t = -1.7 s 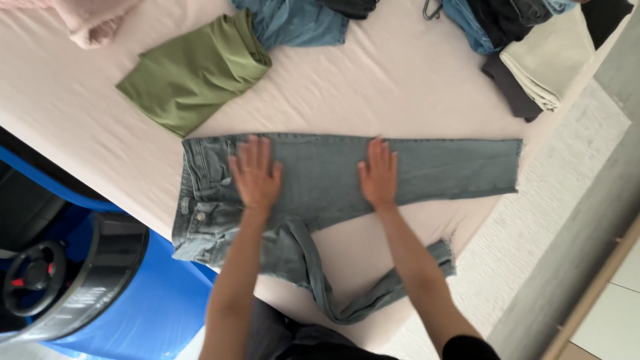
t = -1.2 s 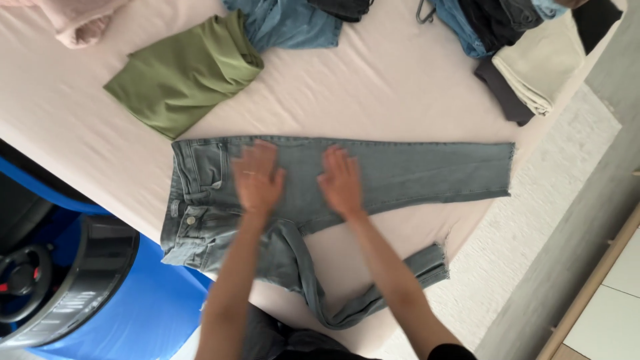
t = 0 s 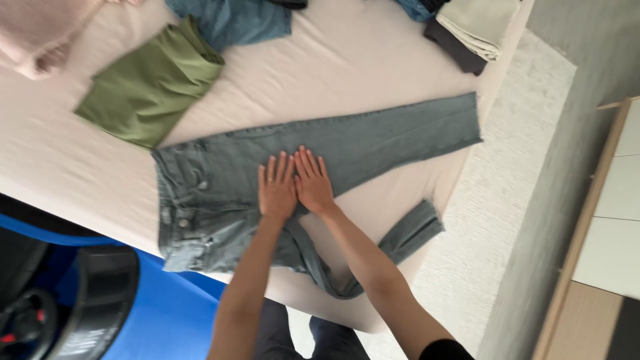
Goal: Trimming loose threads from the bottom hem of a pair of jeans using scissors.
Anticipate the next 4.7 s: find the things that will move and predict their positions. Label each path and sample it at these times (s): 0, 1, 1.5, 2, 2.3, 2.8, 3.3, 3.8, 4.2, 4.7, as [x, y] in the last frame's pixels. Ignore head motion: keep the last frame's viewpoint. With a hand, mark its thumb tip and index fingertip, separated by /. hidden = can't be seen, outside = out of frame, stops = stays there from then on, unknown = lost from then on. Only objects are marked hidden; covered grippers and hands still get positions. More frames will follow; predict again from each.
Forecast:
left hand: [297, 179]/[291, 157] [439, 124]/[427, 98] [377, 130]/[358, 106] [389, 143]/[373, 121] [303, 149]/[280, 128] [365, 149]/[351, 125] [347, 161]/[334, 138] [282, 169]/[256, 155] [257, 172]/[234, 150] [342, 172]/[327, 151]
right hand: [296, 176]/[298, 153] [443, 112]/[460, 84] [485, 108]/[499, 87] [405, 137]/[406, 110] [482, 110]/[493, 87] [409, 142]/[415, 114] [384, 148]/[395, 121] [361, 157]/[369, 131] [372, 151]/[379, 123] [353, 170]/[356, 144]

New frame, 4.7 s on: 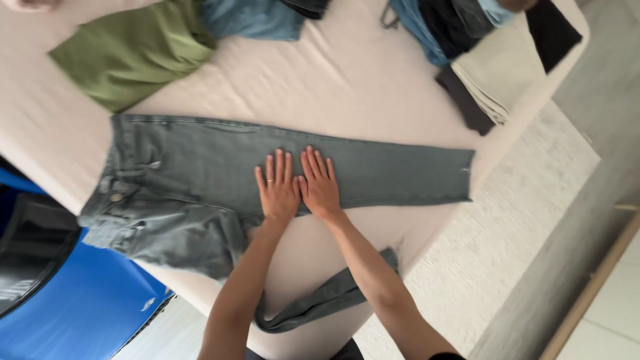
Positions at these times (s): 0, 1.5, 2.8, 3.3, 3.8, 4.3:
grey-green jeans with frayed hems: [250, 198] [250, 198] [289, 205] [296, 202] [298, 201] [286, 198]
left hand: [291, 175]/[280, 151] [296, 194]/[279, 175] [264, 257]/[258, 252] [277, 264]/[270, 261] [264, 268]/[263, 266] [282, 268]/[280, 263]
right hand: [301, 175]/[310, 151] [417, 187]/[428, 167] [360, 324]/[365, 309] [390, 283]/[402, 272] [394, 279]/[404, 270] [392, 267]/[400, 261]

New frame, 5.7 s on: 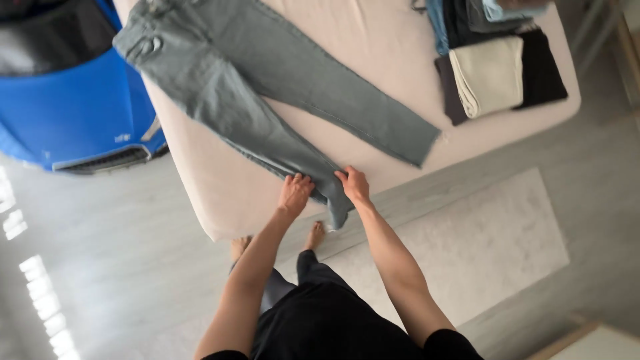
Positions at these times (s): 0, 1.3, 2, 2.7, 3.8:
grey-green jeans with frayed hems: [254, 82] [258, 86] [221, 53] [224, 34] outside
left hand: [306, 192]/[311, 188] [259, 184]/[264, 169] [251, 143]/[259, 135] [223, 126]/[234, 108] [224, 73]/[232, 72]
right hand: [336, 172]/[345, 172] [349, 190]/[356, 185] [268, 159]/[270, 152] [265, 146]/[268, 140] [266, 106]/[269, 103]

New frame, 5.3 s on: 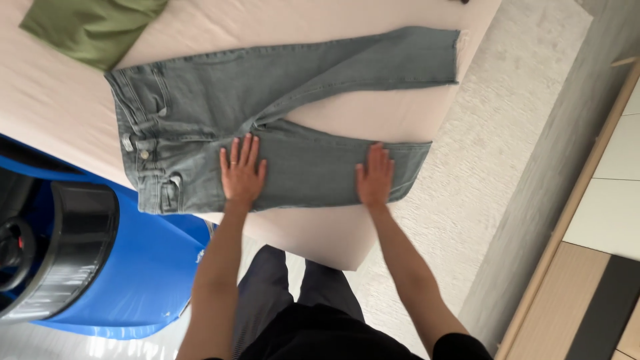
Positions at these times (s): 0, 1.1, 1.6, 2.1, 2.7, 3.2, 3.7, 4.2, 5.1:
grey-green jeans with frayed hems: [265, 120] [265, 120] [265, 120] [265, 120] [265, 120] [243, 158] [232, 136] [205, 109] [196, 101]
left hand: [266, 161]/[257, 137] [242, 181]/[216, 168] [228, 186]/[203, 172] [225, 197]/[199, 185] [227, 211]/[197, 203] [204, 217]/[204, 220] [172, 205]/[182, 190] [80, 162]/[95, 144] [250, 151]/[233, 128]
right hand: [357, 164]/[374, 144] [311, 180]/[321, 156] [369, 171]/[386, 154] [363, 180]/[378, 160] [367, 177]/[378, 156] [297, 158]/[304, 148] [260, 118]/[258, 123] [265, 111]/[264, 103] [340, 170]/[356, 155]

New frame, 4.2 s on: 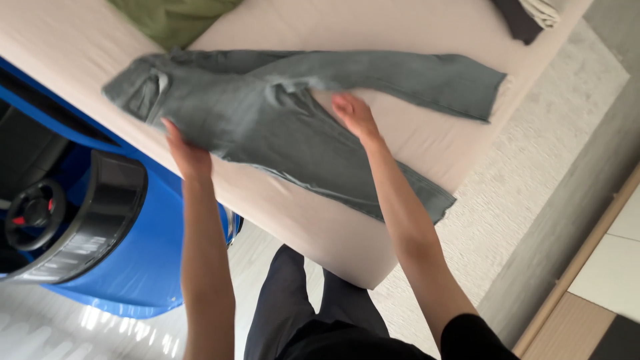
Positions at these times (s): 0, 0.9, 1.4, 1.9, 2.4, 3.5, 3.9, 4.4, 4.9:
left hand: [165, 122]/[177, 107] [310, 143]/[299, 118] [325, 141]/[318, 117] [359, 184]/[369, 166] [363, 184]/[363, 160] [329, 156]/[323, 132] [340, 165]/[316, 152] [379, 203]/[356, 185] [302, 159]/[272, 154]
right hand: [335, 109]/[334, 101] [391, 182]/[411, 170] [393, 183]/[417, 173] [388, 185]/[410, 174] [379, 186]/[401, 174] [375, 192]/[391, 173] [376, 197]/[385, 169] [378, 195]/[381, 167] [370, 210]/[362, 185]

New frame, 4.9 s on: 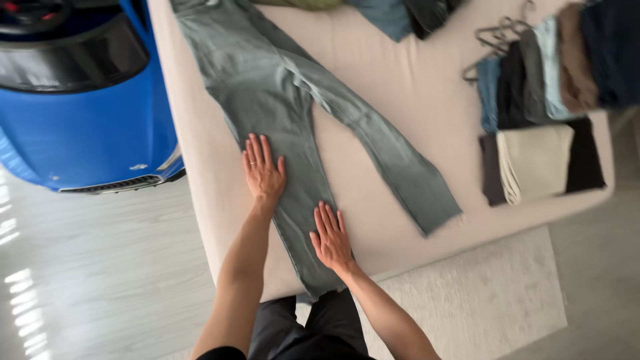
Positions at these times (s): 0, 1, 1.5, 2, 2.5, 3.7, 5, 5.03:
grey-green jeans with frayed hems: [298, 106] [298, 106] [298, 106] [298, 106] [298, 106] [298, 106] [400, 258] [398, 258]
left hand: [282, 156]/[261, 136] [292, 180]/[282, 158] [256, 149]/[236, 132] [297, 178]/[282, 160] [306, 210]/[289, 193] [337, 252]/[317, 238] [394, 332]/[394, 329] [393, 332]/[394, 330]
right hand: [309, 230]/[316, 206] [294, 176]/[291, 153] [295, 141]/[298, 117] [305, 175]/[307, 150] [317, 206]/[315, 184] [379, 240]/[387, 218] [411, 332]/[408, 331] [411, 332]/[407, 330]

